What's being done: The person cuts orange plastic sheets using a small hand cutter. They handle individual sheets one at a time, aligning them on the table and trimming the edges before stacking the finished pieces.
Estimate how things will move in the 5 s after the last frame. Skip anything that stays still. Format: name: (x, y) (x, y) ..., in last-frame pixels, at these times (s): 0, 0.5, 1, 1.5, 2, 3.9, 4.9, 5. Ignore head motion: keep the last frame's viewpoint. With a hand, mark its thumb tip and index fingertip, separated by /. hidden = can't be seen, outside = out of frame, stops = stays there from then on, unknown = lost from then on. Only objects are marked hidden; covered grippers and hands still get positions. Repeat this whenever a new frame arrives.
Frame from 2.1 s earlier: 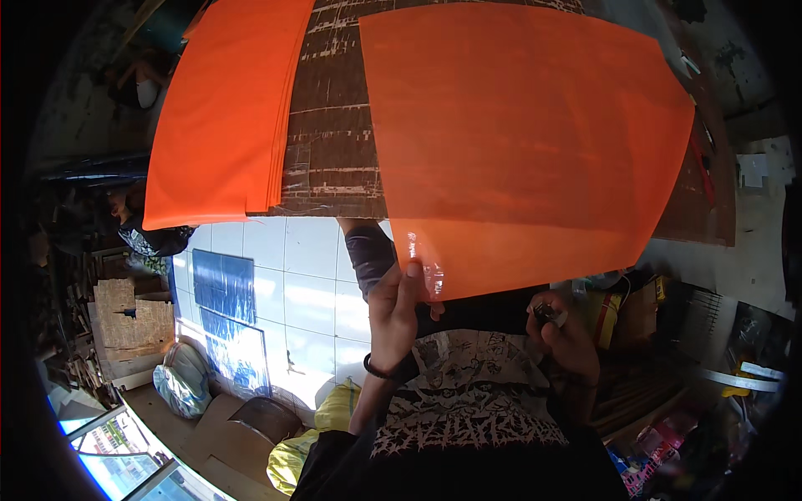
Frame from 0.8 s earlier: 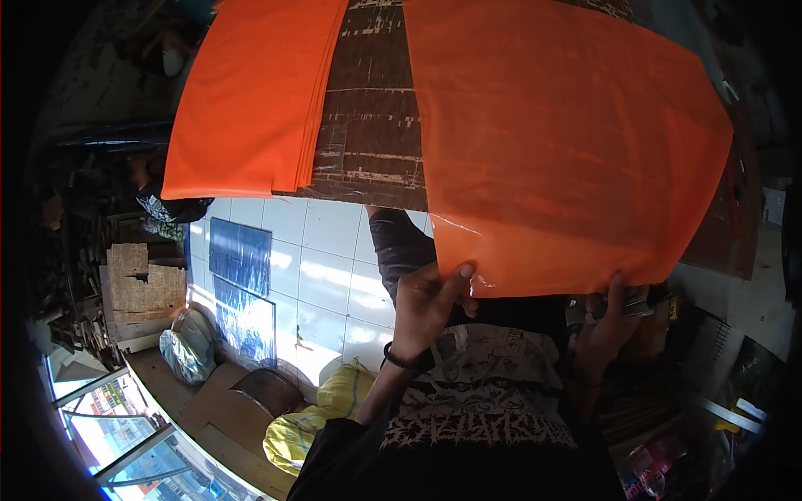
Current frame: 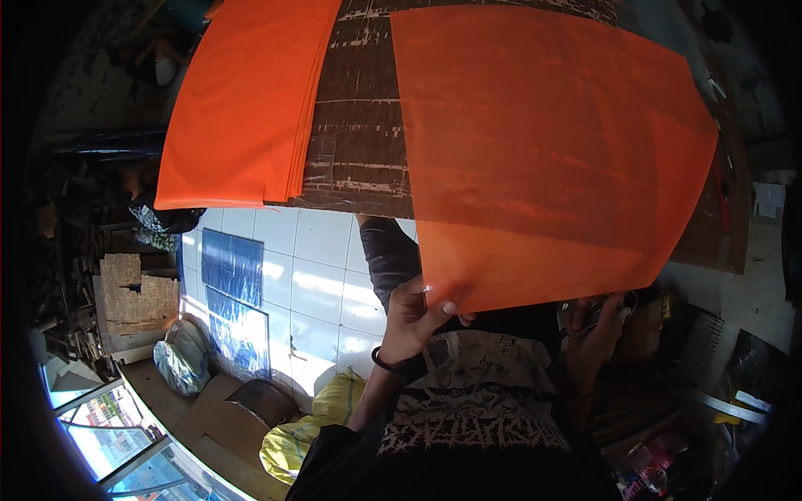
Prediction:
orange sheet: (551, 157) (543, 178) (539, 190) (534, 191) (536, 194) (554, 143) (425, 93) (442, 96)
small metal stapler: (601, 307) (548, 327) (538, 330) (533, 333) (531, 332) (694, 294) (706, 218) (714, 154)
left hand: (444, 295)/(461, 283) (509, 297)/(522, 294) (508, 298)/(522, 295) (512, 308)/(529, 304) (518, 309)/(535, 303) (299, 248)/(341, 231) (214, 153)/(205, 126) (243, 161)/(235, 128)
right hand: (612, 291)/(605, 276) (563, 325)/(542, 294) (564, 320)/(529, 297) (551, 316)/(526, 295) (550, 311)/(532, 292) (688, 271)/(690, 269) (695, 193)/(696, 195) (699, 131)/(704, 132)

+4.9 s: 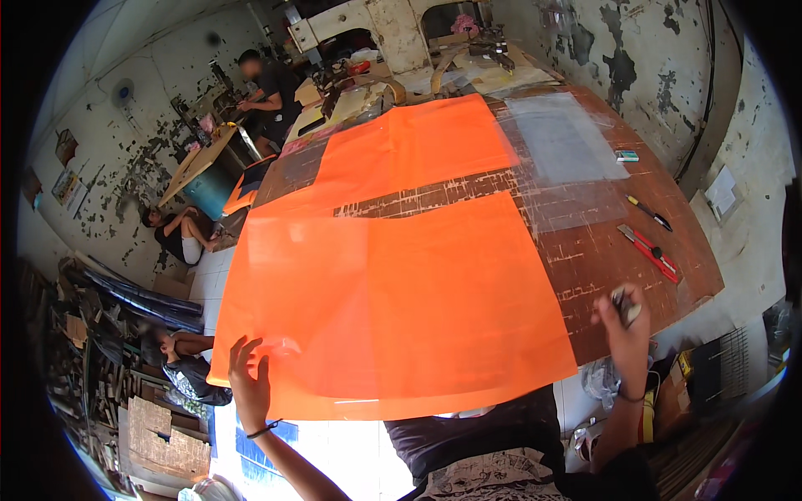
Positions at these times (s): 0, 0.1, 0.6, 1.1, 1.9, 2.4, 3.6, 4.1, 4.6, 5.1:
small metal stapler: (624, 304) (611, 251) (556, 204) (579, 193) (575, 198) (568, 207) (578, 194) stops
clear plastic sheet: (566, 169) (566, 169) (566, 169) (551, 157) (532, 159) (469, 112) (423, 284) (430, 319) (456, 299) (455, 285)
left hand: (264, 358)/(256, 339) (285, 366)/(278, 345) (425, 369)/(421, 327) (571, 213)/(573, 177) (525, 173)/(525, 177) (376, 99)/(368, 78) (441, 369)/(464, 343) (459, 403)/(484, 364) (453, 342)/(465, 294) (474, 348)/(472, 294)
right hand: (602, 296)/(610, 293) (587, 247)/(599, 239) (543, 211)/(555, 189) (564, 193)/(567, 186) (562, 194)/(566, 184) (559, 209)/(562, 190) (574, 196)/(583, 177) (576, 198)/(584, 176) (576, 199)/(584, 187) (575, 195)/(583, 185)

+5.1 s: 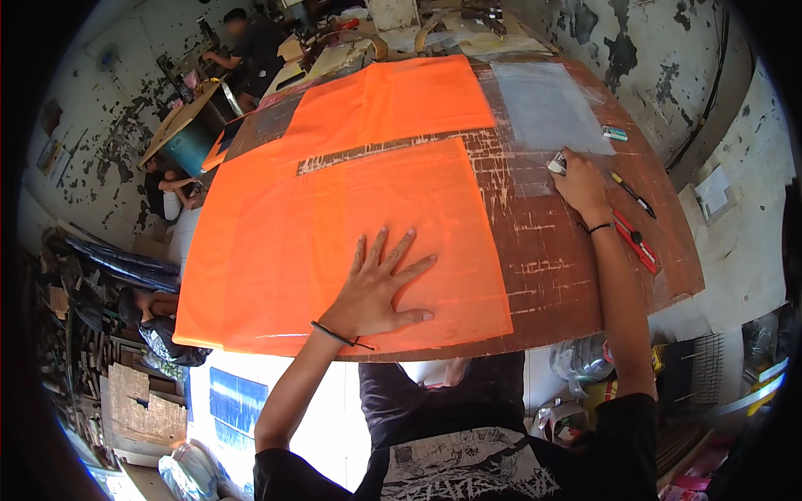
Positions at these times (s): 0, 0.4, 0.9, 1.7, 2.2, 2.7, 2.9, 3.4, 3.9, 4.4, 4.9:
orange sheet: (363, 244) (363, 244) (363, 244) (361, 247) (364, 257) (360, 276) (362, 283) stops
small metal stapler: (558, 164) (557, 167) (563, 164) (590, 154) (596, 367) (521, 383) (520, 382) (520, 385) (520, 384) (519, 384) (527, 388)
clear plastic sheet: (407, 244) (402, 248) (395, 252) (382, 251) (385, 263) (392, 283) (393, 291) (397, 296) stops
right hand: (555, 163)/(564, 154) (554, 166)/(563, 152) (556, 164)/(566, 144) (575, 151)/(580, 144) (574, 357)/(580, 361) (494, 378)/(507, 379) (490, 377)/(508, 375) (488, 379)/(507, 375) (488, 379)/(507, 376) (488, 380)/(505, 377) (501, 378)/(512, 382)

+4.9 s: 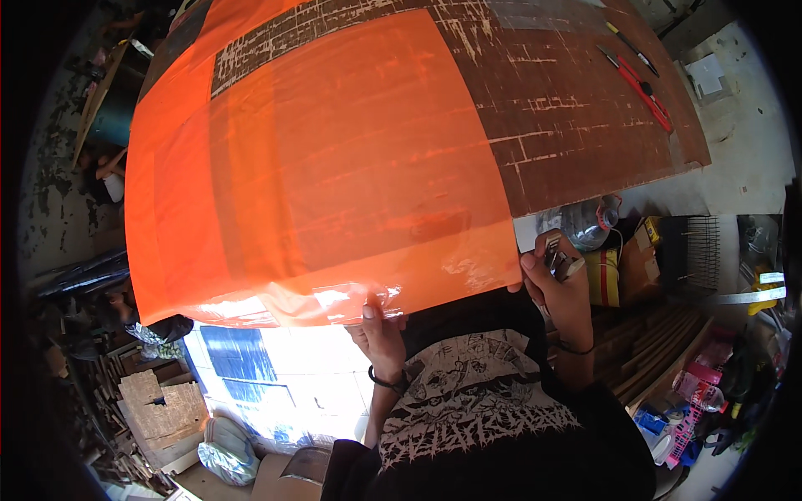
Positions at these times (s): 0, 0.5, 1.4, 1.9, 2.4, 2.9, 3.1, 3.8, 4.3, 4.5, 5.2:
orange sheet: (326, 169) (306, 182) (310, 175) (323, 181) (318, 202) (309, 215) (308, 226) (306, 233) (306, 231) (307, 225) (317, 177)
small metal stapler: (560, 261) (559, 264) (556, 261) (503, 319) (419, 336) (425, 340) (425, 339) (429, 340) (432, 339) (425, 344) (489, 53)
clear plastic sheet: (370, 165) (356, 169) (361, 166) (367, 171) (361, 195) (354, 201) (357, 208) (357, 211) (355, 211) (357, 206) (371, 169)
left hand: (357, 301)/(372, 286) (341, 302)/(367, 312) (360, 302)/(381, 284) (396, 312)/(410, 306) (383, 309)/(402, 299) (394, 305)/(409, 300) (404, 310)/(416, 299) (410, 310)/(425, 304) (411, 311)/(425, 302) (410, 313)/(420, 301) (384, 303)/(400, 308)
right hand: (527, 251)/(539, 254) (521, 260)/(543, 253) (524, 254)/(540, 253) (512, 291)/(492, 290) (417, 339)/(415, 310) (428, 327)/(422, 304) (430, 325)/(425, 298) (434, 325)/(429, 293) (430, 319)/(428, 303) (453, 330)/(442, 294) (458, 54)/(471, 39)

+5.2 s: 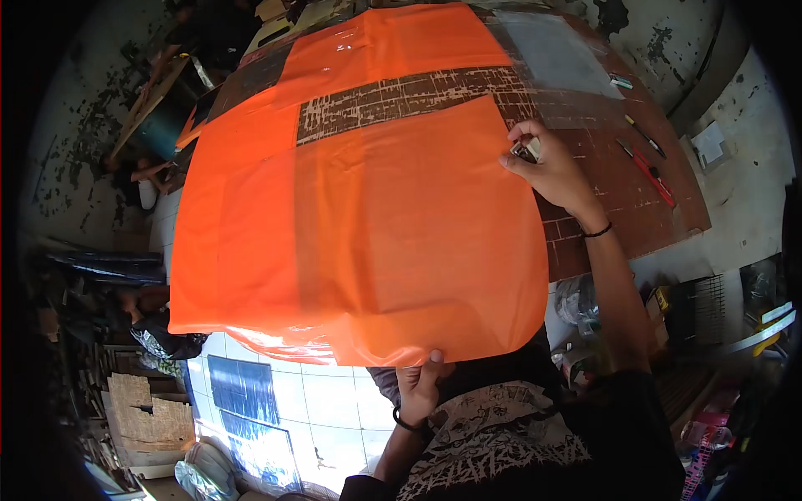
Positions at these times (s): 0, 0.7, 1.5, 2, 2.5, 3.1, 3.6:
orange sheet: (388, 238) (459, 220) (467, 233) (468, 238) (458, 257) (455, 264) (455, 267)
small metal stapler: (526, 150) (582, 320) (586, 323) (565, 337) (523, 353) stops
clear plastic sheet: (432, 238) (468, 248) (474, 256) (475, 261) (463, 272) (459, 279) (459, 281)
left hand: (429, 349)/(441, 356) (362, 307)/(329, 280) (494, 324)/(502, 332) (485, 331)/(493, 333) (490, 336)/(497, 329) (502, 337)/(513, 330) (503, 336)/(516, 330)
right hand: (504, 150)/(514, 137) (568, 300)/(587, 300) (591, 291)/(588, 286) (573, 316)/(570, 301) (544, 344)/(509, 334) (531, 332)/(515, 324) (532, 333)/(515, 325)

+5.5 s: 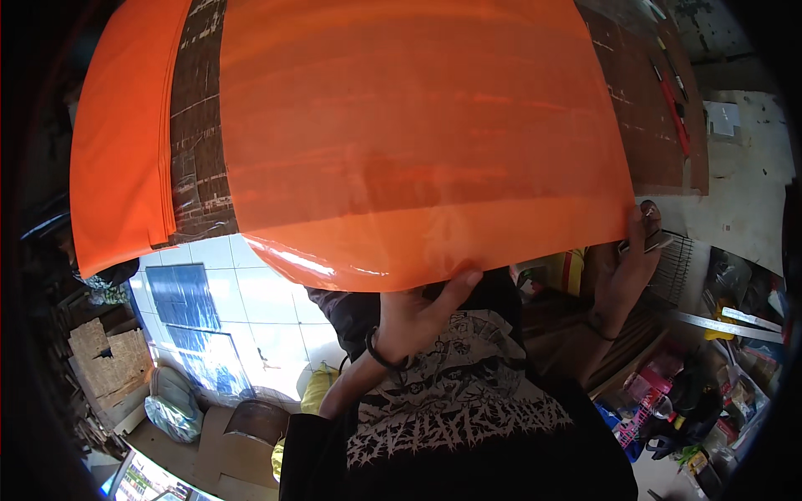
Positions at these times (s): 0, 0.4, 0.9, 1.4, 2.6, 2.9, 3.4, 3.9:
orange sheet: (420, 119) (423, 109) (431, 96) (422, 47) (503, 104) (496, 110) (488, 115) (487, 112)
small metal stapler: (652, 232) (655, 200) (659, 141) outside (475, 297) (480, 293) stops
clear plastic sheet: (424, 144) (425, 135) (434, 124) (427, 93) (460, 106) (455, 117) (450, 126) (450, 124)
left hand: (458, 270)/(457, 256) (454, 267)/(457, 255) (434, 268)/(435, 258) (426, 258)/(429, 247) (440, 256)/(442, 243) (455, 239)/(464, 243) (464, 250)/(474, 243) (463, 253)/(476, 247)
right hand: (639, 206)/(639, 201) (633, 179)/(639, 172) (631, 124)/(631, 121) outside (494, 287)/(461, 255) (500, 271)/(474, 251) (507, 252)/(473, 240) (496, 256)/(477, 234)

